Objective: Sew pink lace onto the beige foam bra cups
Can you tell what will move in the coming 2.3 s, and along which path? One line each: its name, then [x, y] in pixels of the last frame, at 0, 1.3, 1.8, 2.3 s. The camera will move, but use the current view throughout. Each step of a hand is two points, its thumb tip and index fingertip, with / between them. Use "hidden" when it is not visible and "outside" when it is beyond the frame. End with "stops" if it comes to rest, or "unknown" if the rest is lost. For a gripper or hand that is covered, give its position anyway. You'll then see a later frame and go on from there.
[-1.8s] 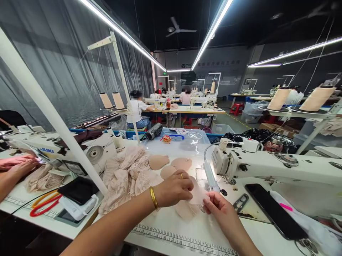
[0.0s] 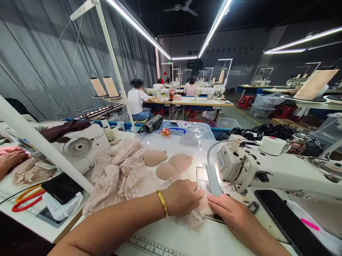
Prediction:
pink lace piece: [197, 212] [205, 215] [211, 207] [210, 205]
beige foam bra cup: [202, 203] [209, 207] [213, 203] [212, 203]
left hand: [197, 202]/[194, 199] [207, 208]/[206, 206] [207, 200]/[206, 201] [207, 195]/[203, 196]
right hand: [219, 207]/[207, 204] [224, 210]/[213, 208] [225, 204]/[218, 205] [225, 202]/[215, 198]

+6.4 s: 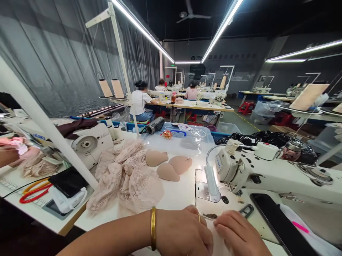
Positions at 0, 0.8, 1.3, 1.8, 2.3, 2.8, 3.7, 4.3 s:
pink lace piece: [216, 242] [211, 228] [211, 228] [215, 221] [213, 215] [214, 211] [217, 203] [210, 207]
beige foam bra cup: [218, 238] [218, 211] [217, 211] [217, 210] [216, 206] [215, 204] [214, 202] [210, 206]
left hand: outside [200, 222]/[199, 220] [202, 223]/[201, 220] [203, 212]/[199, 210] [198, 201]/[195, 201] [196, 199]/[196, 202] [207, 209]/[204, 203] [200, 218]/[202, 204]

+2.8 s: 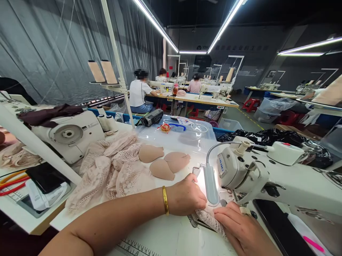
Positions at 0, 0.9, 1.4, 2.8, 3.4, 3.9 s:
pink lace piece: [211, 218] [214, 208] [206, 213] [212, 211] stops
left hand: [191, 202]/[190, 207] [202, 215]/[200, 207] [193, 224]/[197, 209] [196, 199]/[197, 204] stops
right hand: [226, 219]/[215, 221] [228, 209]/[220, 197] [220, 215]/[211, 206] [227, 208]/[215, 198] [228, 210]/[217, 197] [229, 213]/[225, 204]

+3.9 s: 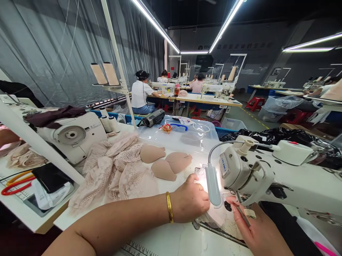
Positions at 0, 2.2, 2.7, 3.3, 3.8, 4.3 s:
beige foam bra cup: [215, 208] [203, 174] stops
pink lace piece: [138, 181] [142, 190] [172, 241] [174, 233] [174, 234] [176, 249]
beige foam bra cup: [163, 170] [163, 170] [163, 170] [165, 174] [171, 190] outside
beige foam bra cup: hidden hidden hidden hidden [165, 196] [155, 186]
metal tweezers: [242, 215] hidden [265, 226] stops
left hand: [200, 201]/[199, 205] [138, 227]/[134, 223] [151, 209]/[146, 209] [159, 179]/[162, 180] [172, 184]/[170, 186] outside/[191, 231]

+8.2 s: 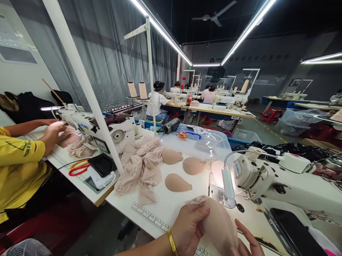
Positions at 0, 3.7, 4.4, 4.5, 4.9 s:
pink lace piece: [214, 220] [228, 218] [228, 217] stops
beige foam bra cup: [220, 225] [227, 208] stops
left hand: [210, 206]/[214, 206] [219, 212]/[218, 209] [208, 199]/[212, 199] [209, 198]/[213, 197] [211, 199]/[215, 200]

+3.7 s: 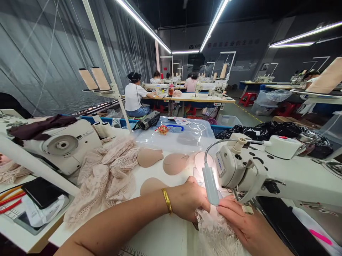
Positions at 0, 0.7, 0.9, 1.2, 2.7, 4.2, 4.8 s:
pink lace piece: [215, 229] [215, 223] [215, 221] [214, 222] [215, 212] [215, 210] [215, 206]
beige foam bra cup: [213, 215] [214, 213] [214, 213] [214, 214] [214, 211] [214, 208] [214, 204]
metal tweezers: hidden hidden hidden hidden hidden [242, 214] [238, 220]
left hand: [205, 223]/[203, 219] [191, 205]/[196, 206] [193, 203]/[197, 202] [195, 205]/[200, 205] [190, 202]/[194, 205] [195, 201]/[200, 202] [198, 202]/[195, 204]

